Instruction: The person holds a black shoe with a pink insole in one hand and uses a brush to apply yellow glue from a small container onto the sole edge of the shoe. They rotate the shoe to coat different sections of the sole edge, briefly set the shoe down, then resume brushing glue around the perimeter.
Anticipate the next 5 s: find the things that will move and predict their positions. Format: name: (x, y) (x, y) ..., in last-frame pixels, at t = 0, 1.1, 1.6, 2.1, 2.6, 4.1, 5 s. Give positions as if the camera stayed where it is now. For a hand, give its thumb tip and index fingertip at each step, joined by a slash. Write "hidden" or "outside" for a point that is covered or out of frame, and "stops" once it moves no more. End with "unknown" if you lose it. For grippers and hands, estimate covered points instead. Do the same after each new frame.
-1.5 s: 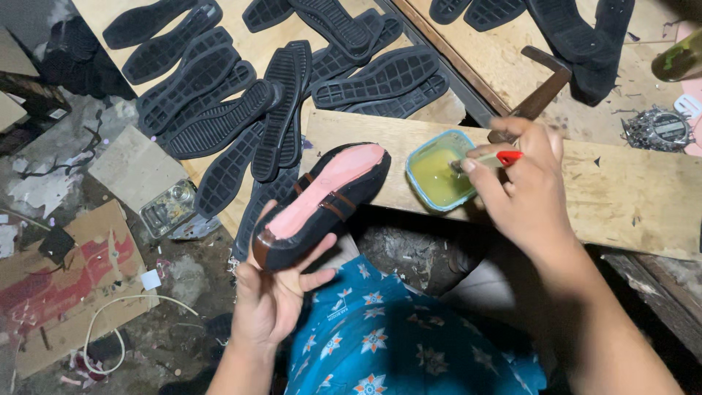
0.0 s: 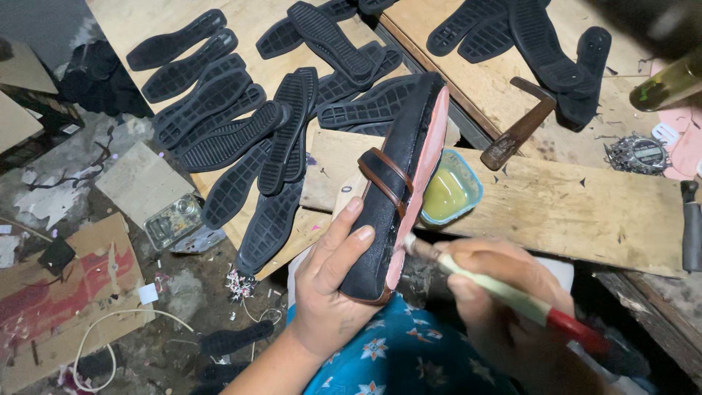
glue brush with red-tipped handle: (505, 293) (475, 302) (483, 328) (481, 311) (473, 325) (467, 322) (462, 312)
left hand: (398, 270)/(370, 232) (400, 265)/(374, 230) (399, 272)/(372, 228) (399, 268)/(377, 226) (400, 270)/(372, 219) (402, 269)/(364, 207) (399, 270)/(366, 206)
right hand: (456, 280)/(461, 260) (437, 290)/(448, 267) (437, 311)/(446, 285) (439, 298)/(448, 275) (427, 310)/(433, 284) (433, 308)/(434, 288) (431, 300)/(430, 277)

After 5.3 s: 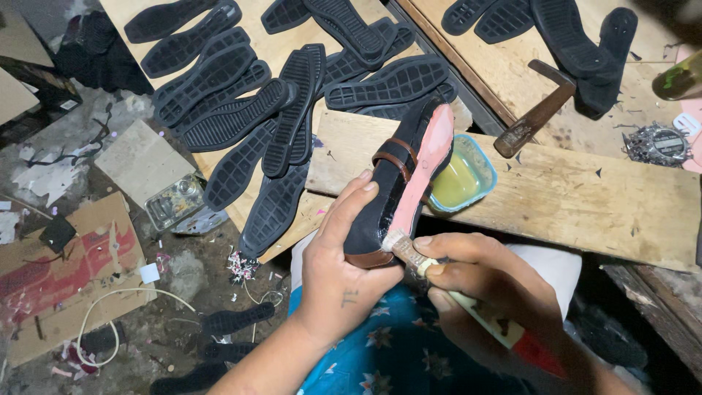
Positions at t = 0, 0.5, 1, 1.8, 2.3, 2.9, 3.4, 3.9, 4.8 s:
black shoe with pink insole: (406, 181) (423, 185) (426, 192) (398, 247) (396, 247) (394, 243) (394, 244) (394, 246) (405, 248)
glue brush with red-tipped handle: (474, 305) (486, 299) (484, 311) (520, 283) (503, 284) (497, 292) (491, 274) (490, 274) (507, 269)
left hand: (404, 259)/(374, 188) (410, 267)/(382, 184) (409, 267)/(383, 183) (414, 291)/(407, 208) (413, 289)/(408, 212) (405, 280)/(405, 211) (403, 278)/(401, 210) (401, 275)/(406, 222) (397, 266)/(402, 222)
right hand: (436, 290)/(440, 271) (448, 287)/(446, 267) (441, 292)/(442, 275) (467, 276)/(472, 246) (458, 283)/(455, 254) (460, 292)/(452, 260) (454, 273)/(450, 248) (462, 282)/(449, 255) (473, 275)/(464, 255)

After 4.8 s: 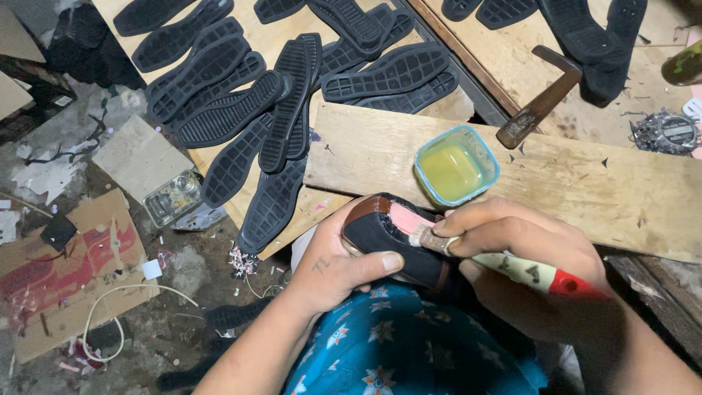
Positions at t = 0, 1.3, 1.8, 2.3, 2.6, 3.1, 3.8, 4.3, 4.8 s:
black shoe with pink insole: (406, 244) (419, 231) (364, 249) (370, 212) (365, 184) (379, 197) (370, 219) (346, 224) (369, 270)
glue brush with red-tipped handle: (510, 264) (629, 221) (576, 203) (455, 204) (441, 259) (459, 245) (531, 184) (515, 190) (526, 182)
left hand: (398, 263)/(402, 217) (337, 222)/(350, 185) (318, 182)/(370, 183) (343, 172)/(377, 149) (332, 145)/(369, 139) (353, 158)/(388, 134) (343, 182)/(384, 153) (336, 190)/(379, 190) (354, 218)/(415, 226)
right hand: (476, 271)/(467, 251) (604, 222)/(612, 209) (531, 207)/(528, 187) (426, 217)/(423, 202) (402, 277)/(398, 256) (421, 248)/(420, 230) (524, 184)/(539, 162) (512, 191)/(538, 169) (451, 270)/(451, 181)

